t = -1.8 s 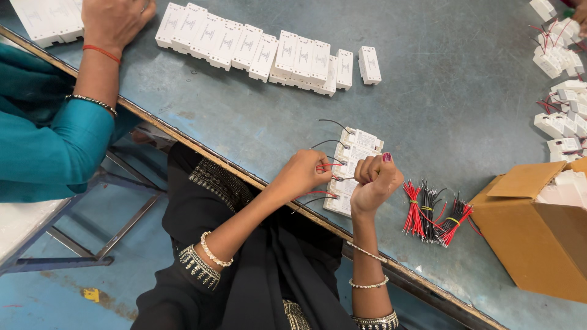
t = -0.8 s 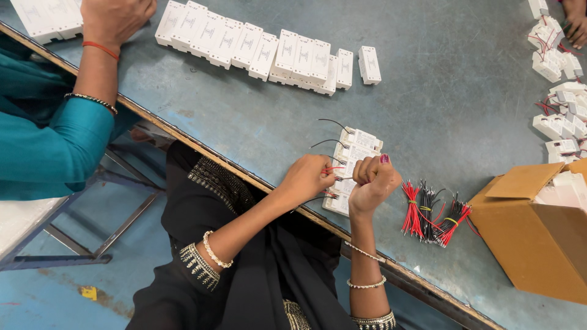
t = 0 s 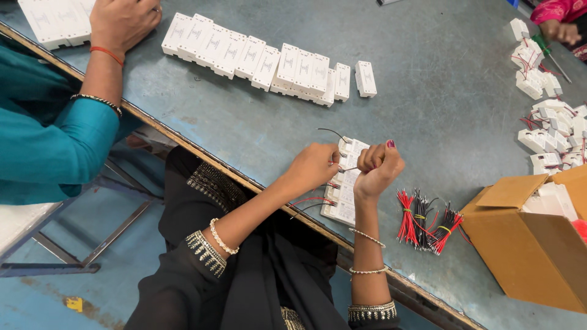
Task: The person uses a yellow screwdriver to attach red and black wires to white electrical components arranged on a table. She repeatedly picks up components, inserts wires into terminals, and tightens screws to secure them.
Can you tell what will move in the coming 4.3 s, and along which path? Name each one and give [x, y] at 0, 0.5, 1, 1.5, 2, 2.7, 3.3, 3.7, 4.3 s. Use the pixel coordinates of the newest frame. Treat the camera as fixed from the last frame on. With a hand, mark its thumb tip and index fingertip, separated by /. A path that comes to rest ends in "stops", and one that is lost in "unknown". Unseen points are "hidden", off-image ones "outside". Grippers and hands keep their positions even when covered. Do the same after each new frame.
yellow screwdriver: [369, 164] [366, 162] [367, 160] [375, 163] [423, 214] [409, 213] [467, 238] [440, 197] [383, 144]
short red wire: hidden hidden hidden hidden hidden hidden [438, 212] [400, 140] [341, 137]
left hand: [335, 165]/[334, 161] [337, 166]/[332, 165] [341, 166]/[333, 164] [337, 165]/[334, 162] [368, 170]/[363, 162] [386, 218]/[399, 194] [413, 214]/[421, 196] [398, 150]/[405, 152] [340, 145]/[334, 147]
right hand: [392, 144]/[381, 168] [386, 141]/[376, 166] [386, 140]/[375, 163] [401, 140]/[389, 163] [412, 211]/[414, 209] [399, 211]/[404, 213] [442, 228]/[438, 229] [425, 177]/[414, 190] [411, 117]/[394, 138]

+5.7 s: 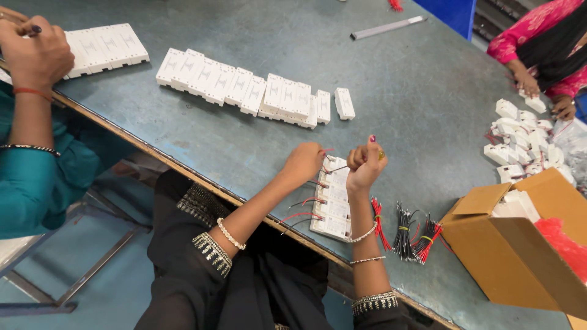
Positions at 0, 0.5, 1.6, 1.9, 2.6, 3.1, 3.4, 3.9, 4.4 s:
yellow screwdriver: [361, 161] [364, 151] [362, 149] [362, 150] [361, 147] [362, 154] [301, 137] [258, 127] [257, 127]
left hand: [324, 152]/[319, 157] [329, 149]/[325, 145] [327, 160]/[323, 158] [328, 160]/[324, 159] [328, 160]/[323, 156] [337, 167]/[335, 142] [294, 153]/[306, 142] [259, 140]/[271, 142] [260, 140]/[270, 143]
right hand: [375, 139]/[371, 159] [374, 128]/[370, 150] [372, 127]/[370, 148] [370, 128]/[370, 149] [365, 125]/[364, 142] [366, 129]/[365, 151] [332, 215]/[337, 162] [329, 237]/[330, 186] [319, 216]/[332, 171]

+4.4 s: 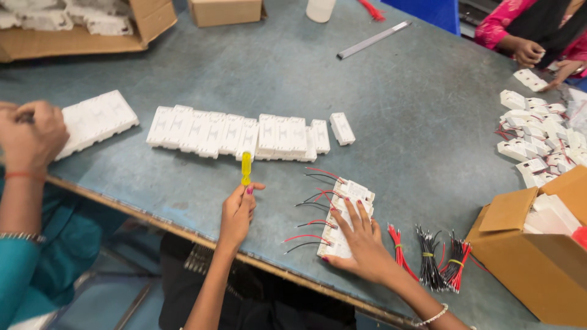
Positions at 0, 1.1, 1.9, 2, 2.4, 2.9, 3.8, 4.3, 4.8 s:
yellow screwdriver: [246, 176] [248, 174] [248, 177] [245, 180] [260, 186] [221, 230] outside outside outside
row of wired white components: [346, 220] [487, 103] stops
set of three white components: [328, 134] [329, 135] [323, 159] [327, 166] [330, 173] [329, 175] [336, 202] stops
left hand: [250, 189]/[262, 189] [251, 188]/[262, 192] [252, 190]/[262, 192] [248, 194]/[259, 193] [258, 203]/[263, 198] [239, 239]/[244, 233] outside outside outside
right hand: [325, 260]/[332, 208] [330, 129]/[331, 116] [310, 153]/[313, 138] [313, 161]/[315, 144] [311, 167]/[326, 138] [305, 168]/[322, 147] outside [253, 328]/[237, 310] [292, 326]/[267, 326]

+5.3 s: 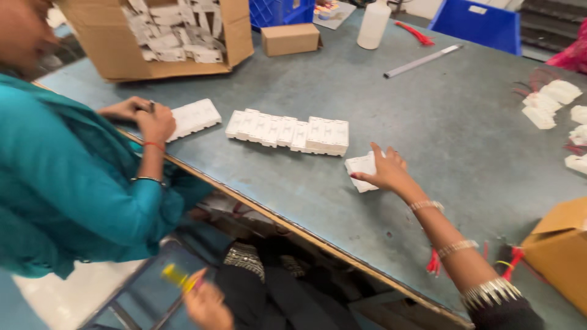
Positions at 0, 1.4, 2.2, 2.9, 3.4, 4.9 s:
yellow screwdriver: [183, 282] [319, 178] [314, 171] [317, 170] stops
set of three white components: [365, 171] [371, 210] [376, 213] stops
set of three white components: [327, 133] [327, 133] [338, 130] [334, 139] [335, 140] [341, 141]
left hand: [203, 281]/[202, 271] [328, 183]/[339, 190] [321, 176]/[327, 188] [324, 176]/[331, 188] [324, 177]/[330, 190] [328, 176]/[336, 190]
right hand: [353, 177]/[371, 145] [375, 233]/[390, 202] [320, 125]/[345, 115] [318, 130]/[345, 116] [319, 129]/[344, 116] [323, 137]/[349, 121]

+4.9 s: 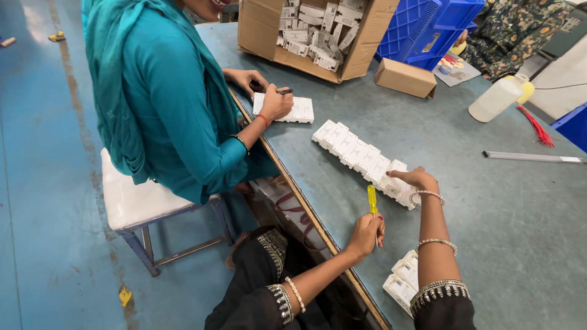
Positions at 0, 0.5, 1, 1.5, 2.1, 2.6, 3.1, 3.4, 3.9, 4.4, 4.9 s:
yellow screwdriver: [373, 207] [375, 208] [371, 206] [375, 205] [370, 199] [375, 202] [372, 199] [373, 197] [381, 203] [405, 209] [397, 206]
set of three white components: [402, 186] [424, 186] [469, 218] [469, 232] [454, 234] [457, 234] [454, 234] [446, 231] [441, 240] [428, 235] [423, 240]
left hand: [379, 215]/[380, 230] [380, 218]/[381, 233] [378, 215]/[379, 231] [381, 219]/[382, 232] [379, 212]/[380, 227] [379, 213]/[381, 228] [380, 206]/[380, 218] [380, 205]/[380, 217] [390, 209]/[401, 210] [415, 218]/[425, 218] [407, 212]/[419, 209]
right hand: [387, 174]/[419, 171] [419, 169]/[427, 171] [473, 215]/[490, 219] [471, 240]/[493, 238] [481, 248]/[485, 245] [484, 243]/[480, 237] [468, 234]/[475, 229] [454, 218]/[461, 215] [477, 235]/[468, 230] [445, 232]/[440, 227] [423, 189]/[437, 192]

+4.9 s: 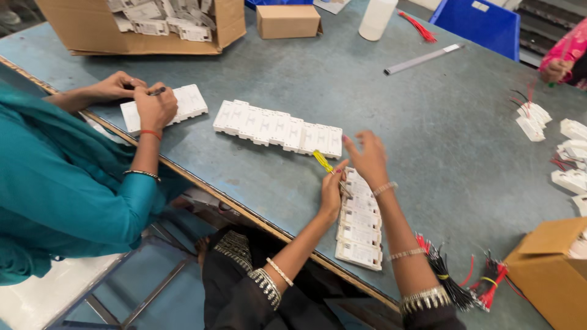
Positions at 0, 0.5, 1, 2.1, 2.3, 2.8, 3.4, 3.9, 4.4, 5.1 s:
yellow screwdriver: [328, 168] [334, 166] hidden [327, 166] [326, 166] [328, 165] [332, 159] [485, 302] [492, 297] [484, 287]
small set of white components: hidden [282, 130] [289, 127] [375, 152] [375, 157] [362, 158] stops
bundle of black wires: [444, 278] [444, 278] [444, 278] [444, 278] [444, 278] [444, 278] [444, 278] [444, 278] [468, 275] [466, 273]
left hand: [339, 169]/[348, 161] [347, 170]/[352, 164] [349, 178]/[350, 165] [337, 174]/[342, 181] [337, 173]/[344, 171] [340, 171]/[343, 160] [344, 165]/[351, 160] [412, 327]/[400, 321] [454, 277]/[445, 266] [459, 258]/[460, 262]
right hand: [345, 141]/[358, 138] [255, 129]/[283, 109] [270, 128]/[301, 107] [374, 170]/[388, 143] [374, 152]/[385, 135] [366, 147]/[360, 140] [380, 150]/[383, 140] [471, 289]/[458, 281] [465, 281]/[468, 278] [465, 274]/[465, 283]

